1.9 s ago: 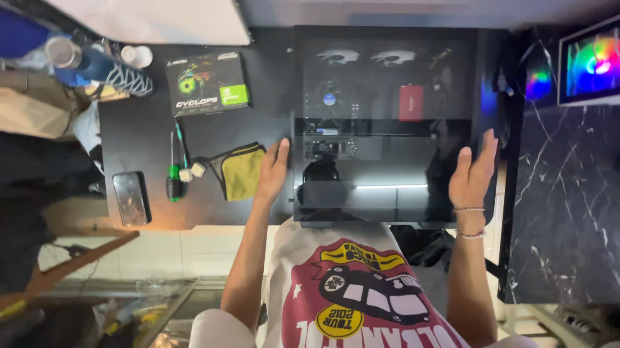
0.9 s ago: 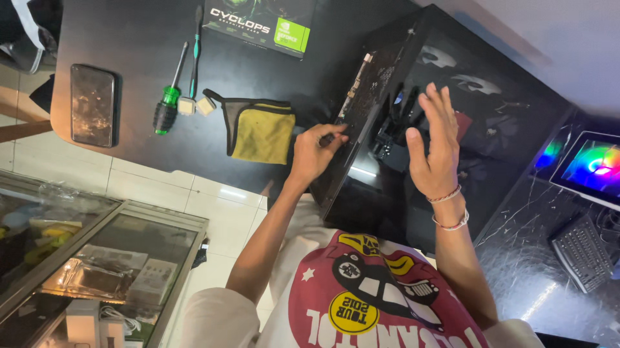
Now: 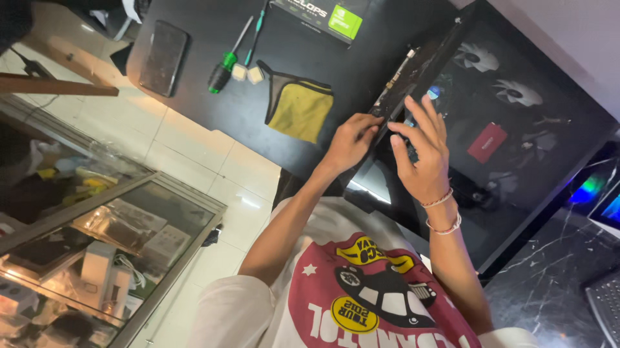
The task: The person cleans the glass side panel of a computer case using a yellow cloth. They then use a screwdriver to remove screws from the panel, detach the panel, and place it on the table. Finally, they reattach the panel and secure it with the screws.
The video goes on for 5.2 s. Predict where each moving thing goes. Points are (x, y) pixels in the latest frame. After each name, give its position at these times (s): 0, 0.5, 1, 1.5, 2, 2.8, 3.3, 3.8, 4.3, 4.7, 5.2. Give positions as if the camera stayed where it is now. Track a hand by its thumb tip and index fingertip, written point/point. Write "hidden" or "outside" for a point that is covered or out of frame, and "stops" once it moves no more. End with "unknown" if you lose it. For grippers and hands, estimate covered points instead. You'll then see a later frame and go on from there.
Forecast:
green and black screwdriver: (229, 60) (229, 60) (230, 60) (311, 89) (332, 103) (336, 102) (334, 100) (338, 98) (335, 93) stops
left hand: (376, 127)/(384, 120) (282, 94)/(286, 92) (229, 76)/(221, 47) (296, 94)/(310, 74) (318, 98)/(330, 85) (313, 96)/(328, 87) (312, 94)/(328, 82) (314, 87)/(330, 82) (312, 83)/(321, 65) (316, 74)/(327, 46) (304, 75)/(319, 67)
right hand: (394, 135)/(389, 126) (293, 106)/(296, 123) (248, 68)/(254, 65) (354, 102)/(350, 99) (374, 113)/(372, 107) (372, 120)/(374, 114) (370, 115)/(373, 111) (370, 109)/(364, 112) (375, 110)/(373, 101) (374, 116)/(368, 112) (370, 110)/(363, 109)

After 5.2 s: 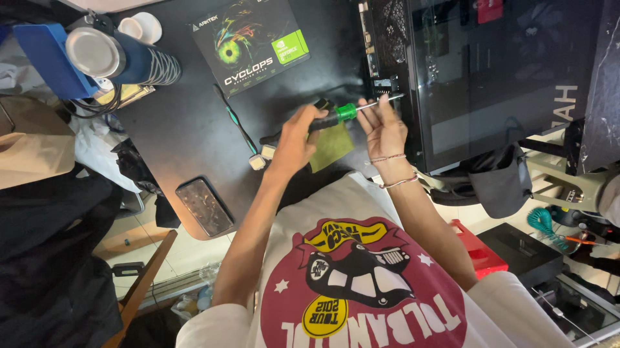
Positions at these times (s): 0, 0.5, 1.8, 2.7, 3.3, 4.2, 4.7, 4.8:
left hand: (316, 131)/(325, 118) (330, 133)/(328, 116) (333, 135)/(329, 110) (330, 141)/(323, 129) (329, 136)/(322, 129) (325, 135)/(324, 119) (326, 118)/(326, 132) (331, 127)/(324, 122)
right hand: (384, 97)/(375, 100) (387, 97)/(379, 96) (382, 104)/(377, 96) (383, 105)/(378, 100) (383, 102)/(376, 99) (388, 98)/(381, 96) (385, 101)/(383, 90) (384, 101)/(383, 90)

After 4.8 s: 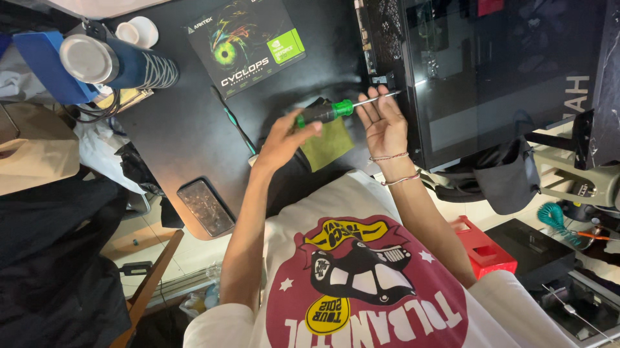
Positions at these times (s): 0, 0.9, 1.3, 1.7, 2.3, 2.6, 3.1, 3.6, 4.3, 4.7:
left hand: (325, 125)/(320, 121) (308, 104)/(323, 142) (319, 118)/(313, 103) (319, 116)/(320, 113) (314, 109)/(321, 142) (310, 107)/(318, 137) (309, 105)/(320, 143) (310, 111)/(318, 106) (319, 117)/(307, 99) (310, 110)/(314, 129)
right hand: (381, 98)/(380, 86) (399, 96)/(393, 88) (399, 95)/(394, 89) (399, 95)/(393, 89) (397, 94)/(392, 89) (394, 94)/(393, 90) (391, 96)/(391, 87) (392, 94)/(388, 94) (398, 92)/(393, 86) (398, 91)/(393, 87)

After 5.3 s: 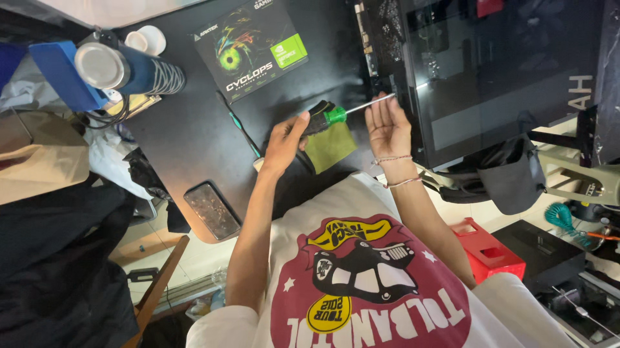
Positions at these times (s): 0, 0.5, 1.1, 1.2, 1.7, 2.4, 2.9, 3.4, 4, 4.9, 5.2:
green and black screwdriver: (336, 115) (328, 121) (340, 137) (343, 134) (359, 138) (360, 132) (347, 118) (303, 136) (254, 138) (265, 130) (271, 133)
small black thumbscrew: hidden hidden hidden hidden hidden hidden (329, 112) (264, 138) (226, 158) hidden hidden
left hand: (307, 116)/(307, 137) (303, 120)/(302, 138) (337, 156)/(327, 159) (344, 155)/(332, 155) (348, 98)/(348, 92) (357, 89)/(354, 87) (335, 115)/(334, 108) (271, 138)/(265, 133) (235, 155)/(222, 152) (253, 150)/(257, 148) (289, 138)/(292, 136)
right hand: (392, 99)/(387, 94) (383, 107)/(380, 101) (355, 120)/(361, 106) (347, 125)/(352, 109) (359, 133)/(359, 116) (362, 130)/(356, 116) (347, 123)/(342, 107) (301, 137)/(287, 128) (249, 142)/(231, 137) (262, 138)/(255, 126) (299, 126)/(301, 117)

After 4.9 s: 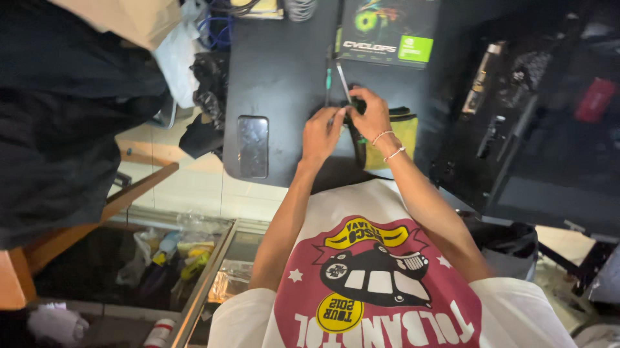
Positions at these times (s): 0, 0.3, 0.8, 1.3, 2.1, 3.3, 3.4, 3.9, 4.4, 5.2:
left hand: (342, 110)/(343, 111) (388, 116)/(390, 116) (496, 150)/(502, 150) (490, 140)/(493, 139) (503, 134)/(499, 140) (596, 11)/(576, 24) (589, 6)/(564, 27) outside/(568, 27) (596, 11)/(580, 21) outside/(572, 37)
right hand: (346, 107)/(348, 93) (399, 112)/(404, 106) (572, 160)/(547, 161) outside outside outside outside outside outside outside

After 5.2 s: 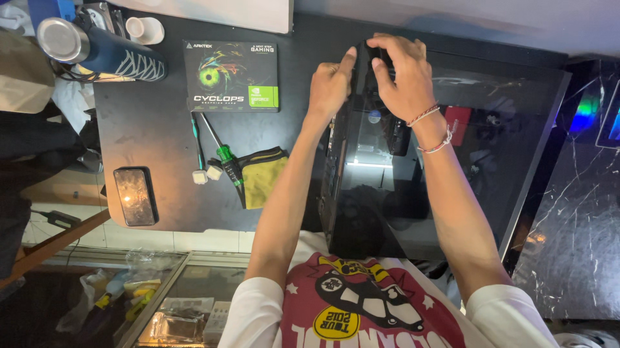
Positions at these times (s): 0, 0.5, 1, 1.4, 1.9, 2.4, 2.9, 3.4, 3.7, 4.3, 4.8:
left hand: (354, 50)/(340, 89) (355, 50)/(339, 81) (352, 83)/(350, 85) (338, 180)/(336, 181) (324, 238)/(326, 232) (325, 239)/(327, 233) (322, 237)/(320, 240) (321, 227)/(321, 248) (321, 230)/(318, 254) (320, 230)/(320, 250) (323, 219)/(324, 242)
right hand: (379, 61)/(368, 45) (378, 61)/(370, 46) (373, 74)/(370, 65) (338, 186)/(339, 188) (339, 239)/(338, 240) (338, 244)/(340, 241) (338, 243)/(342, 236) (331, 246)/(332, 244) (333, 245)/(332, 242) (333, 239)/(333, 237) (330, 241)/(327, 238)

